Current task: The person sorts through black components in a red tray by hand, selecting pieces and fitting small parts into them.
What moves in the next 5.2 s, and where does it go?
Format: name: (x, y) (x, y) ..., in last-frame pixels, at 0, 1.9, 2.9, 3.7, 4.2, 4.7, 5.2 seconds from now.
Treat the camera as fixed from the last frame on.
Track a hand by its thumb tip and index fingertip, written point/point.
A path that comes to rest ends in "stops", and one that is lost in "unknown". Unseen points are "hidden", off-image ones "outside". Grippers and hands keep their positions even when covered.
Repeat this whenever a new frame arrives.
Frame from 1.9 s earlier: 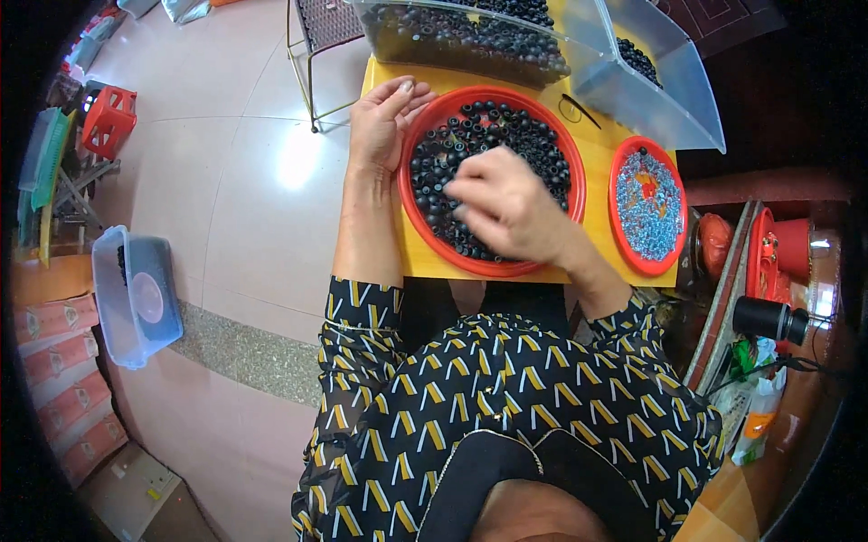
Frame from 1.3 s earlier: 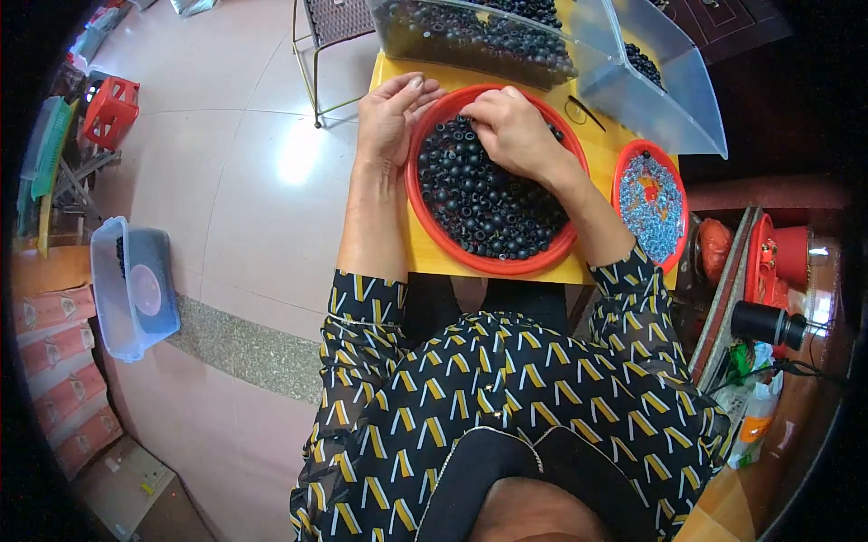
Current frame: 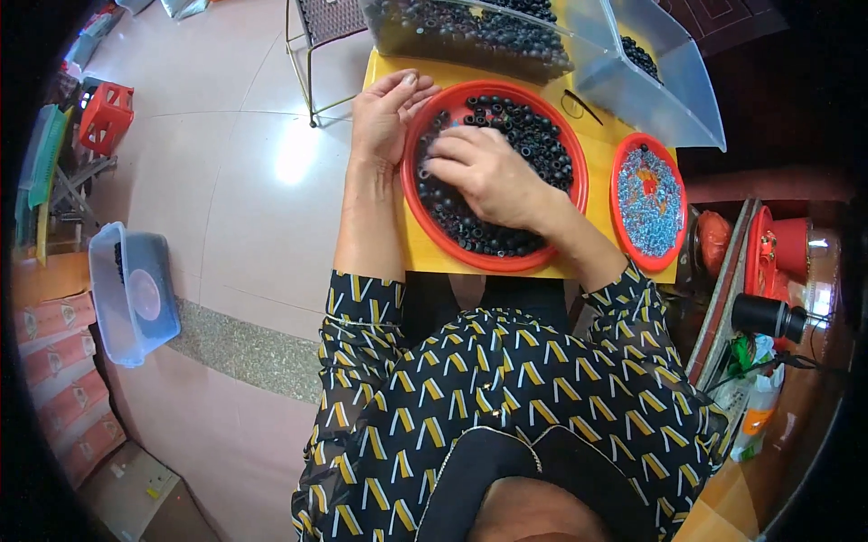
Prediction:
right hand: (453, 177)/(435, 166) (491, 134)/(455, 119) (498, 125)/(496, 110) (508, 184)/(486, 178) (459, 166)/(444, 152) (500, 192)/(490, 182) (497, 172)/(493, 158)

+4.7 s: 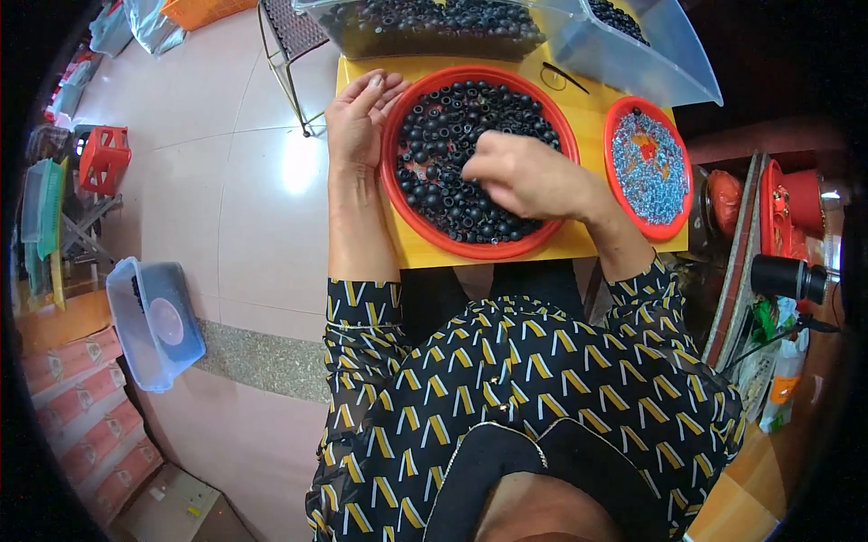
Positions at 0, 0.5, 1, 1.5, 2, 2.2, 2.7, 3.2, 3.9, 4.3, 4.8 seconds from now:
left hand: (379, 78)/(386, 71) (380, 78)/(387, 71) (381, 76)/(389, 70) (372, 82)/(380, 73) (372, 80)/(380, 73) (371, 80)/(379, 73) (375, 81)/(381, 73) (362, 85)/(366, 75) (532, 215)/(546, 190) (507, 178)/(522, 160) (525, 189)/(539, 154)
right hand: (490, 178)/(478, 169) (485, 159)/(479, 144) (676, 35)/(686, 19) (496, 168)/(483, 135) (502, 136)/(491, 108) (499, 138)/(486, 115) (467, 144)/(468, 137) (601, 54)/(600, 40) (564, 217)/(568, 197) stops

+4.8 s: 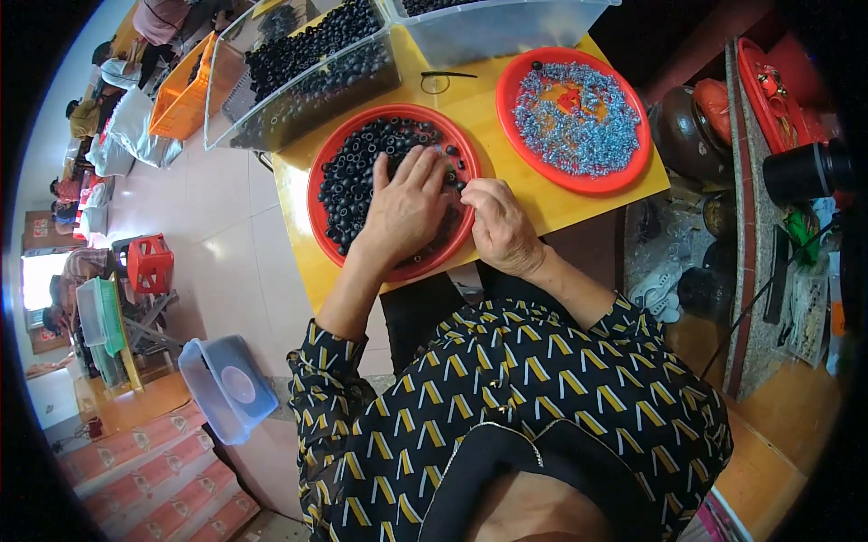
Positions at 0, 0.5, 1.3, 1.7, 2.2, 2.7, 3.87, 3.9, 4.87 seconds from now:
black round plastic cap: hidden hidden hidden (444, 147) (427, 59) hidden hidden hidden hidden
left hand: (443, 200)/(443, 162) (430, 229)/(434, 206) (391, 141)/(388, 137) (396, 146)/(391, 139) (406, 198)/(404, 184) (411, 203)/(427, 191) (446, 232)/(448, 227) (447, 231)/(448, 227) (446, 231)/(451, 211)
right hand: (484, 213)/(470, 195) (486, 211)/(471, 195) (441, 144)/(443, 140) (444, 138)/(443, 140) (432, 49)/(427, 53) (450, 139)/(455, 133) (467, 173)/(468, 167) (466, 173)/(467, 167) (443, 178)/(417, 194)

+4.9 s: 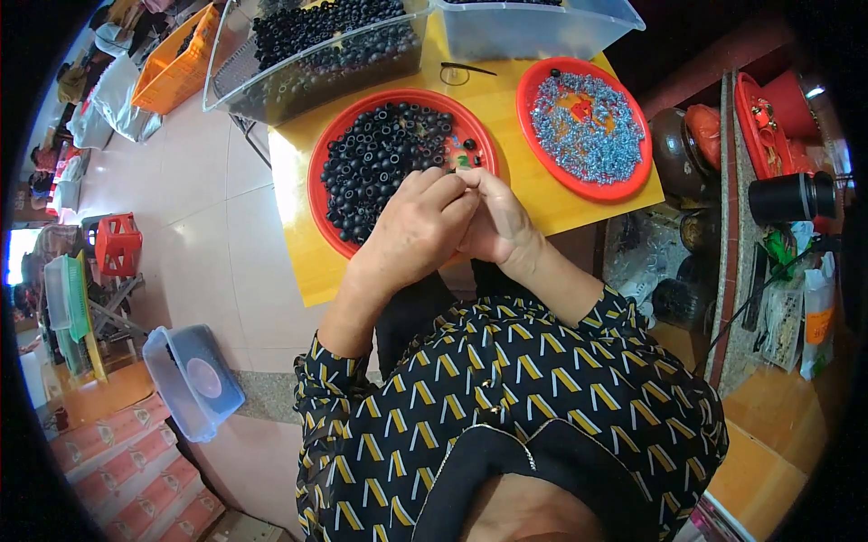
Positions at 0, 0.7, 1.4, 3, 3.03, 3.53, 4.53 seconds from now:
black round plastic cap: hidden hidden hidden hidden hidden (371, 225) (400, 234)
left hand: (463, 222)/(473, 202) (385, 248)/(384, 237) (394, 259)/(391, 252) (407, 225)/(405, 216) (406, 224)/(404, 215) (360, 227)/(370, 216) (386, 244)/(389, 231)
right hand: (462, 168)/(435, 181) outside (440, 185)/(426, 179) (440, 178)/(439, 174) (446, 174)/(441, 171) (424, 174)/(423, 166) (405, 206)/(388, 229)

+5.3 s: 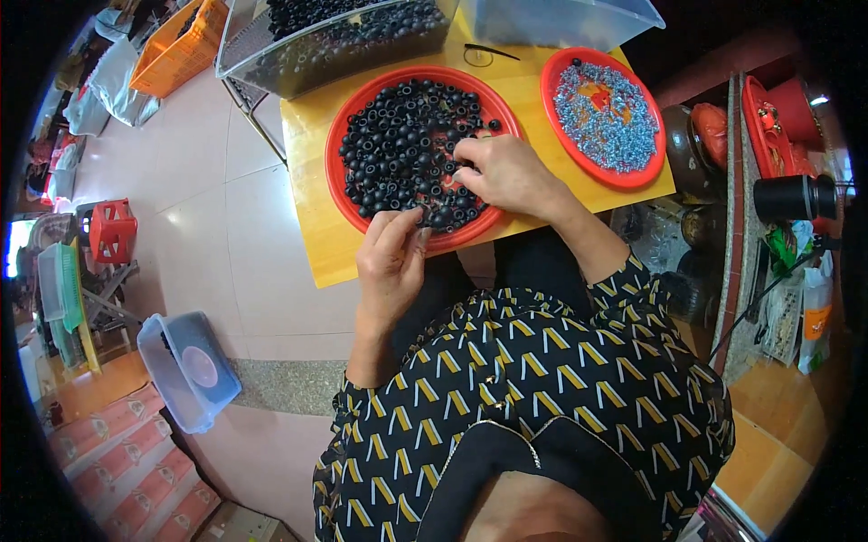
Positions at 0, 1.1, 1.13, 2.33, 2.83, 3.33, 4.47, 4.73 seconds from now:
left hand: (422, 232)/(419, 213) (423, 223)/(419, 200) (421, 224)/(417, 202) (411, 159)/(408, 139) (415, 192)/(392, 147) (496, 185)/(502, 145) (476, 212)/(478, 198) (463, 207)/(468, 185)
right hand: (460, 172)/(465, 164) (483, 93)/(479, 72) (474, 109)/(469, 88) (475, 173)/(470, 166) (501, 116)/(501, 102) (512, 118)/(506, 105) (506, 125)/(504, 111) (505, 123)/(501, 108)

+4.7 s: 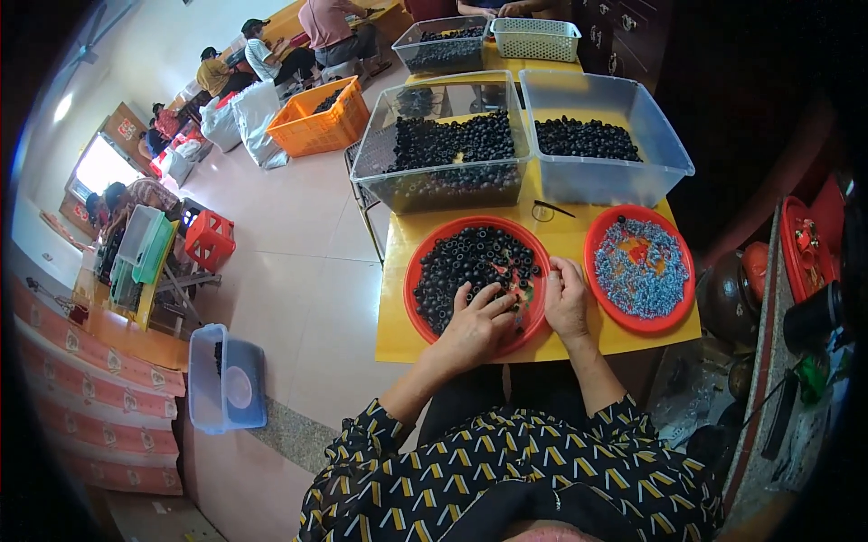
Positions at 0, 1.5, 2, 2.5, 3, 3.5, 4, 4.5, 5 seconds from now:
left hand: (507, 335)/(514, 318) (523, 312)/(539, 291) (524, 287)/(529, 268) (527, 284)/(531, 266) (522, 303)/(523, 288) (507, 333)/(503, 319) (508, 330)/(503, 318) stops
right hand: (554, 273)/(554, 260) (627, 266)/(618, 253) (627, 257)/(623, 239) (628, 264)/(620, 252) (633, 265)/(624, 253) (631, 253)/(627, 248) (647, 241)/(646, 237) (518, 275)/(520, 266) (548, 282)/(548, 271)

